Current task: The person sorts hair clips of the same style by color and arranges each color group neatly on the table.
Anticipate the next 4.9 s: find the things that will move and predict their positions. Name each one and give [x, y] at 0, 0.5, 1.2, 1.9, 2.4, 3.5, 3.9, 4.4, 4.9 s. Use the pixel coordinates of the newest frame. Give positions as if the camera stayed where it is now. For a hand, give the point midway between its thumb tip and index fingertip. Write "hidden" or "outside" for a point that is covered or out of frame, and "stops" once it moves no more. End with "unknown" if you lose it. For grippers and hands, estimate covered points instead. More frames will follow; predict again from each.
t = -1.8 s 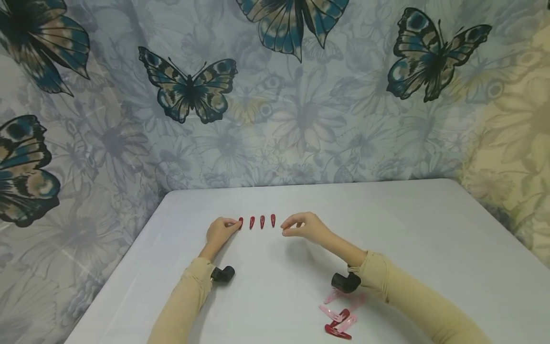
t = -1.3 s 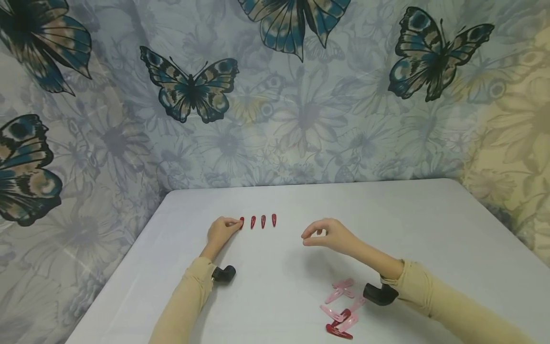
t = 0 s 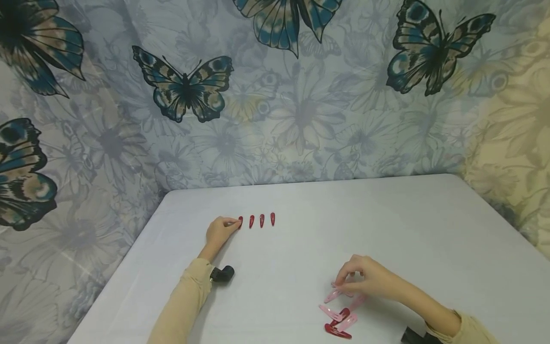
right hand: [346, 289] [350, 297] [351, 311] [353, 312] [353, 313] [352, 318] [353, 316] [351, 309] [350, 305]

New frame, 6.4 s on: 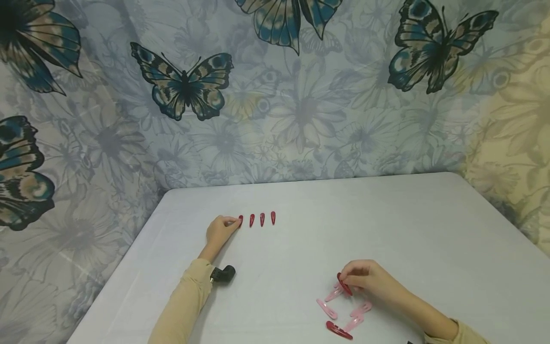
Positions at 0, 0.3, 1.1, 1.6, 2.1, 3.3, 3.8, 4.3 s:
red snap hair clip: [345, 284] [339, 277] [325, 250] [315, 243] [307, 226] [291, 215] [289, 213] [284, 214]
right hand: [349, 283] [343, 272] [331, 251] [322, 242] [314, 226] [298, 213] [295, 210] [291, 210]

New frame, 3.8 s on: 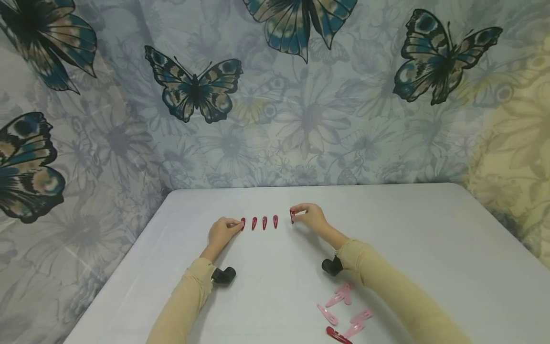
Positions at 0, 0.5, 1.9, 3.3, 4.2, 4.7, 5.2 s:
right hand: [299, 214] [294, 214] [293, 220] [292, 220] [290, 214] [303, 206] [312, 212]

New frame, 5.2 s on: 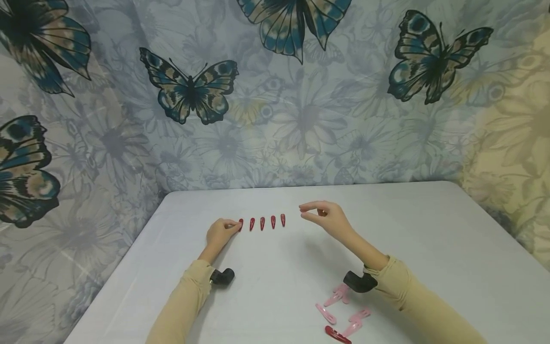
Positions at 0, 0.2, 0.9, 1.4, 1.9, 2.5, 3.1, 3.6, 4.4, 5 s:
right hand: [309, 212] [315, 217] [324, 234] [326, 254] [330, 299] [338, 323] [342, 333] [339, 332] [342, 336] [342, 328]

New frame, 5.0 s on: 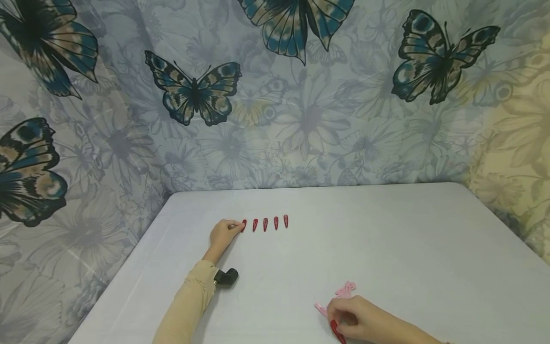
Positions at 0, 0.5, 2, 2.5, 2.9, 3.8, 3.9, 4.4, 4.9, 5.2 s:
red snap hair clip: [338, 333] [337, 329] [338, 271] [333, 245] [326, 235] [312, 221] [310, 220] [307, 214] [301, 210] [299, 205]
right hand: [343, 330] [340, 325] [346, 269] [342, 242] [333, 231] [319, 217] [318, 216] [314, 212] [310, 207] [307, 202]

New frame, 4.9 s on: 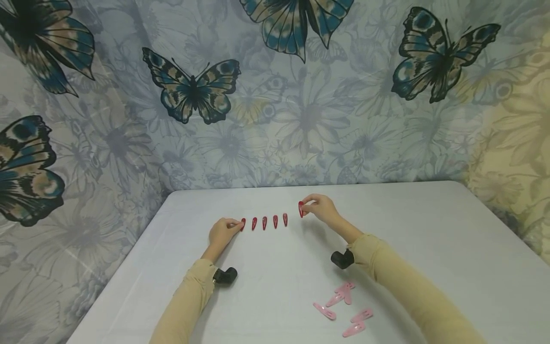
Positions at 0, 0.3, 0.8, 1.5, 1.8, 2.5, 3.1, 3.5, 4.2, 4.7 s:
right hand: [309, 206] [307, 201] [303, 206] [304, 214] [304, 214] [305, 216] [306, 216] [305, 216] [306, 214] [305, 208]

